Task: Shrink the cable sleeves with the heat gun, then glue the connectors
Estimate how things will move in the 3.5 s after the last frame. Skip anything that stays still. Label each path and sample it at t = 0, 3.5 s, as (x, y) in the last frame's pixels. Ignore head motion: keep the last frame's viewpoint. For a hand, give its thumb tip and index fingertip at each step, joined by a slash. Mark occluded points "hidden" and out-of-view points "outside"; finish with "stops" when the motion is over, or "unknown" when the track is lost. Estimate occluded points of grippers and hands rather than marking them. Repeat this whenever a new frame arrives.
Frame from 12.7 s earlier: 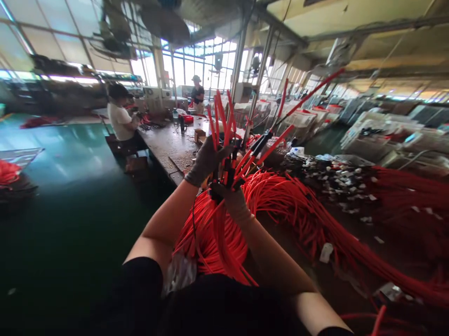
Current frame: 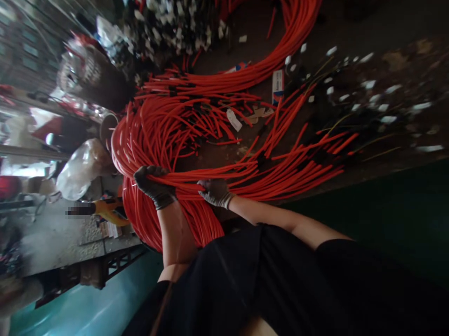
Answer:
bundle of red sleeved cables: (189, 181) (245, 168)
left hand: (144, 169)/(146, 176) (236, 180)/(228, 173)
right hand: (199, 191)/(199, 188) (337, 23)/outside

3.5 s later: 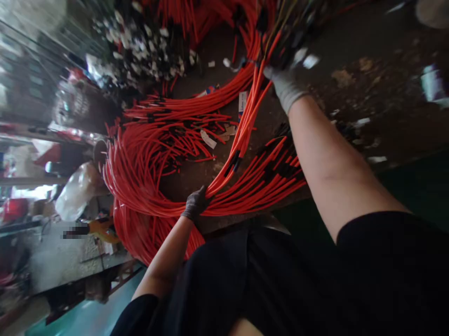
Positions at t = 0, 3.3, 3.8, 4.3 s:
bundle of red sleeved cables: (214, 189) (220, 186) (230, 192) (231, 191)
left hand: (213, 198)/(207, 190) (223, 190)/(225, 189) unknown
right hand: (263, 71)/(272, 49) (254, 154)/(252, 145) (236, 188)/(233, 179) (242, 170)/(236, 163)

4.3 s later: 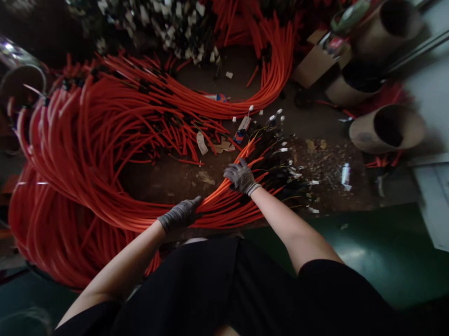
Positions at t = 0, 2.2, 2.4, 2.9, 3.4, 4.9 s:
bundle of red sleeved cables: (209, 201) (228, 191) (235, 191) (253, 178) (252, 178) (258, 173)
right hand: (227, 184)/(223, 175) (259, 162)/(252, 172) (252, 150)/(244, 156) (268, 156)/(262, 152) (298, 144)/(287, 148) (290, 147)/(293, 145)

